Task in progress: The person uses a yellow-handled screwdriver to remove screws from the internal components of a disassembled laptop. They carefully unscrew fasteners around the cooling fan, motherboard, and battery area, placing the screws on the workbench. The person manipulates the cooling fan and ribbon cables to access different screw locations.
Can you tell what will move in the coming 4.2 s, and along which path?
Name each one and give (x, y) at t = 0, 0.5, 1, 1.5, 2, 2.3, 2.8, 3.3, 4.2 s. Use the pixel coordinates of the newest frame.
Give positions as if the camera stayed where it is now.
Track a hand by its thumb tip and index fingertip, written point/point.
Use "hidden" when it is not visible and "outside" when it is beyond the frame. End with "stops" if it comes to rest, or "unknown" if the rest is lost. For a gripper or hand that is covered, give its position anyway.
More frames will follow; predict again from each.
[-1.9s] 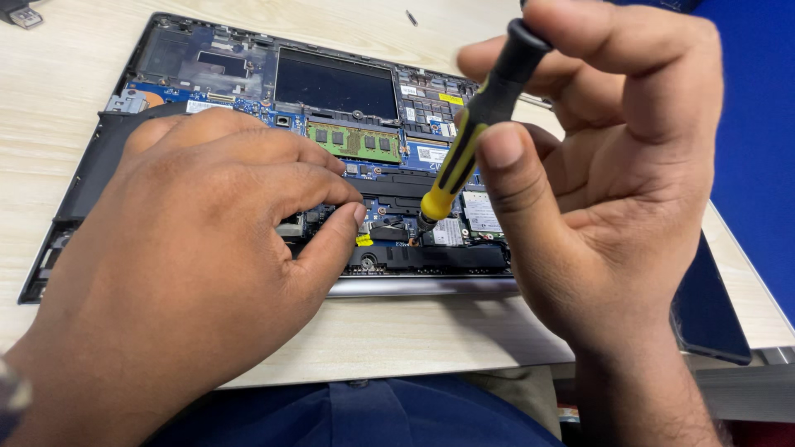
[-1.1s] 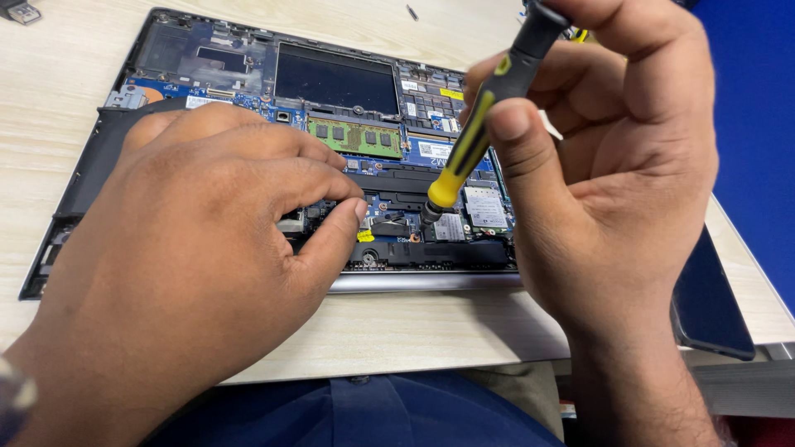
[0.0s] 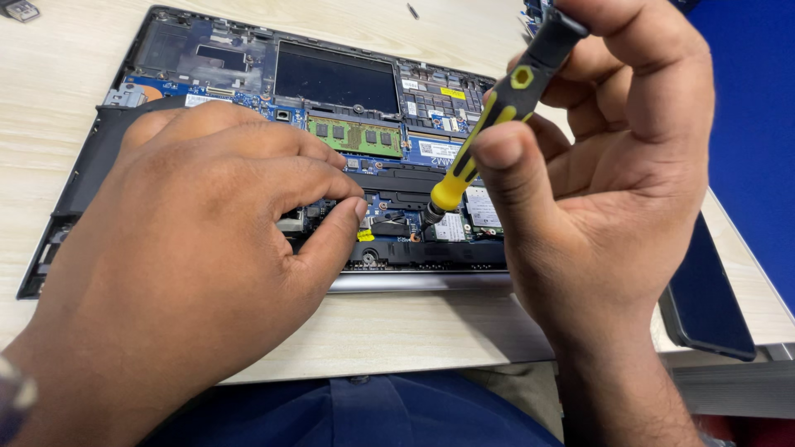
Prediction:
yellow and black screwdriver: (491, 122) (491, 118) (488, 119) (492, 122) (520, 73) (447, 8) (397, 13) (392, 18) (398, 15)
left hand: (357, 213)/(329, 211) (356, 216)/(329, 211) (355, 215)/(327, 210) (359, 215)/(331, 210) (359, 214)/(331, 209) (347, 213)/(328, 200) stops
right hand: (499, 106)/(573, 7) (490, 112)/outside (480, 130)/(574, 29) (464, 126)/(585, 13) (534, 50)/outside outside outside outside outside

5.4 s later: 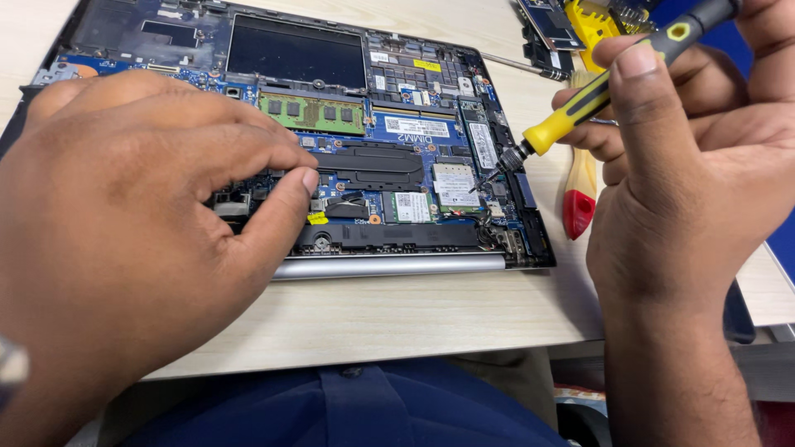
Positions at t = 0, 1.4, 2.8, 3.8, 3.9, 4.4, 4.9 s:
yellow and black screwdriver: (595, 94) (628, 132) (599, 135) (615, 109) (603, 100) (651, 80) (525, 41)
left hand: (296, 179)/(289, 168) (292, 172)/(293, 165) (292, 172)/(289, 165) (278, 165)/(268, 163) (250, 151)/(242, 159) (204, 137)/(210, 139) outside
right hand: (631, 74)/(706, 4) (663, 109)/(708, 48) (629, 106)/(681, 39) (660, 102)/(696, 46) (657, 92)/(642, 76) (666, 60)/(628, 59) (577, 40)/(535, 45)

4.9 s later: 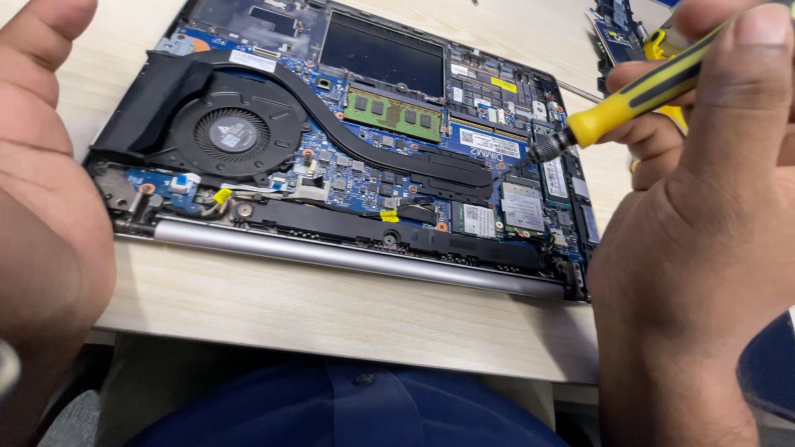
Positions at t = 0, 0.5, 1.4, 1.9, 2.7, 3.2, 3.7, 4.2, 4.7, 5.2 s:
yellow and black screwdriver: (665, 81) (436, 24) (416, 43) (486, 87) (492, 123) (487, 124) (483, 123) (483, 127) (514, 114) (525, 106)
left hand: outside/(66, 62) outside outside outside/(32, 32) outside/(55, 47) outside/(55, 51) outside/(54, 52) outside/(46, 50) (18, 121)/(54, 59) (96, 146)/(85, 83)
right hand: (729, 89)/(672, 86) (500, 20)/(452, 15) (458, 32)/outside (544, 82)/(552, 27) (522, 87)/(591, 15) (511, 81)/(589, 4) (504, 79)/(583, 1) (514, 86)/(587, 14) (555, 90)/(628, 18) (572, 84)/(652, 4)

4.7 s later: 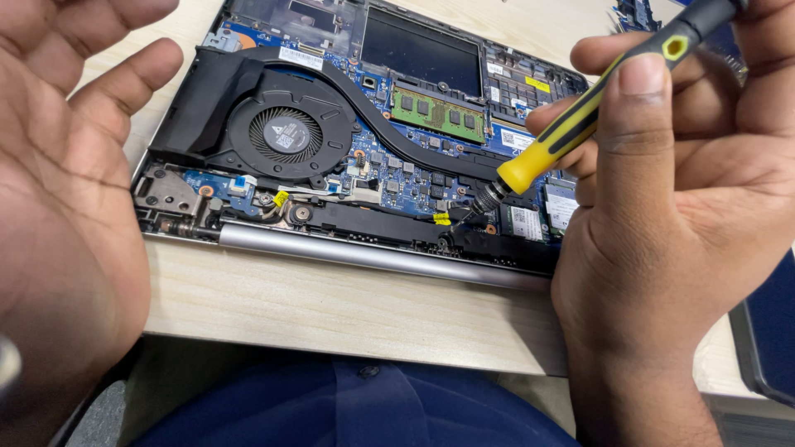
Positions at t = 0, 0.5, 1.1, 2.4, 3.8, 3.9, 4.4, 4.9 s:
yellow and black screwdriver: (579, 122) (587, 114) (500, 55) (440, 49) stops
left hand: (74, 110)/(110, 46) (151, 139)/(147, 73) (228, 144)/(198, 25) (301, 137)/outside (305, 156)/outside (304, 158)/outside (306, 171)/(251, 5) (308, 171)/(254, 7)
right hand: (633, 101)/(706, 31) (648, 95)/(730, 18) (556, 19)/outside outside outside outside outside outside

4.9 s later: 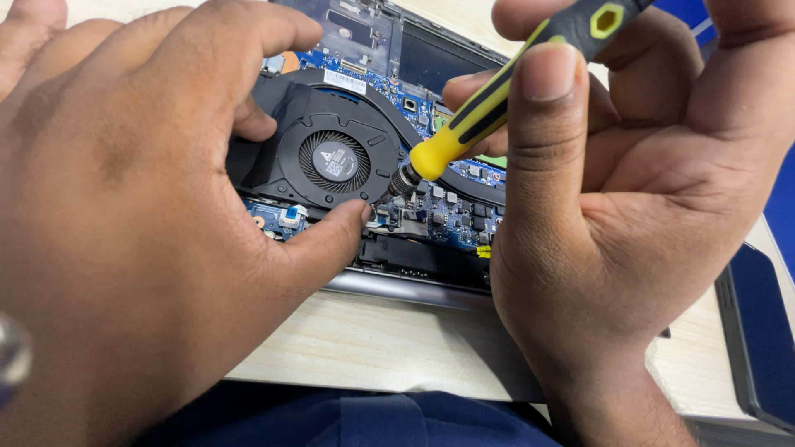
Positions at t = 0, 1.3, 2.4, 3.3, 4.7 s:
yellow and black screwdriver: (499, 99) (506, 107) (506, 110) (497, 88) (612, 83)
left hand: (345, 208)/(311, 42) (349, 216)/(307, 49) (350, 218)/(309, 50) (351, 212)/(312, 45) (277, 160)/(223, 5)
right hand: (541, 47)/outside (550, 57)/outside (543, 73)/outside (509, 66)/outside (627, 104)/(557, 145)

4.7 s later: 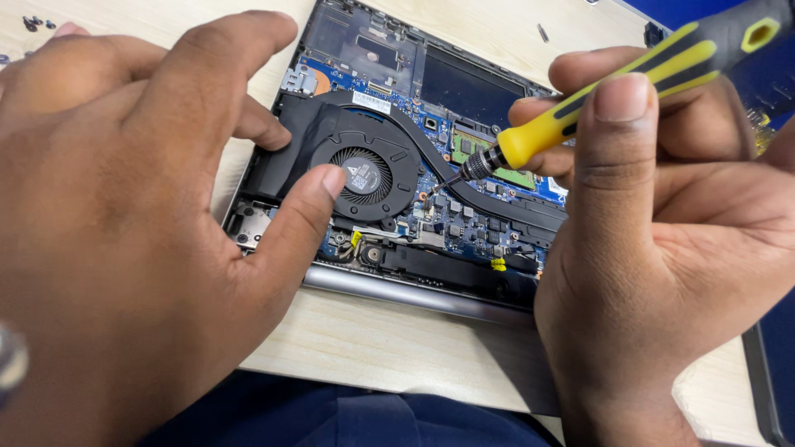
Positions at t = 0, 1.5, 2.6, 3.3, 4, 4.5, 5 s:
yellow and black screwdriver: (609, 94) (625, 68) (558, 12) (574, 43) (653, 80) (694, 101) (715, 118)
left hand: (303, 162)/(265, 28) (348, 160)/(310, 92) (353, 158)/(323, 116) (341, 135)/(325, 106) (330, 125)/(325, 103) (287, 111)/(284, 95) (404, 141)/(405, 107)
right hand: (621, 113)/(559, 150) (638, 80)/(586, 120) (579, 4)/outside (609, 40)/outside (688, 73)/(661, 85) (736, 100)/(704, 113) (769, 125)/(726, 132)

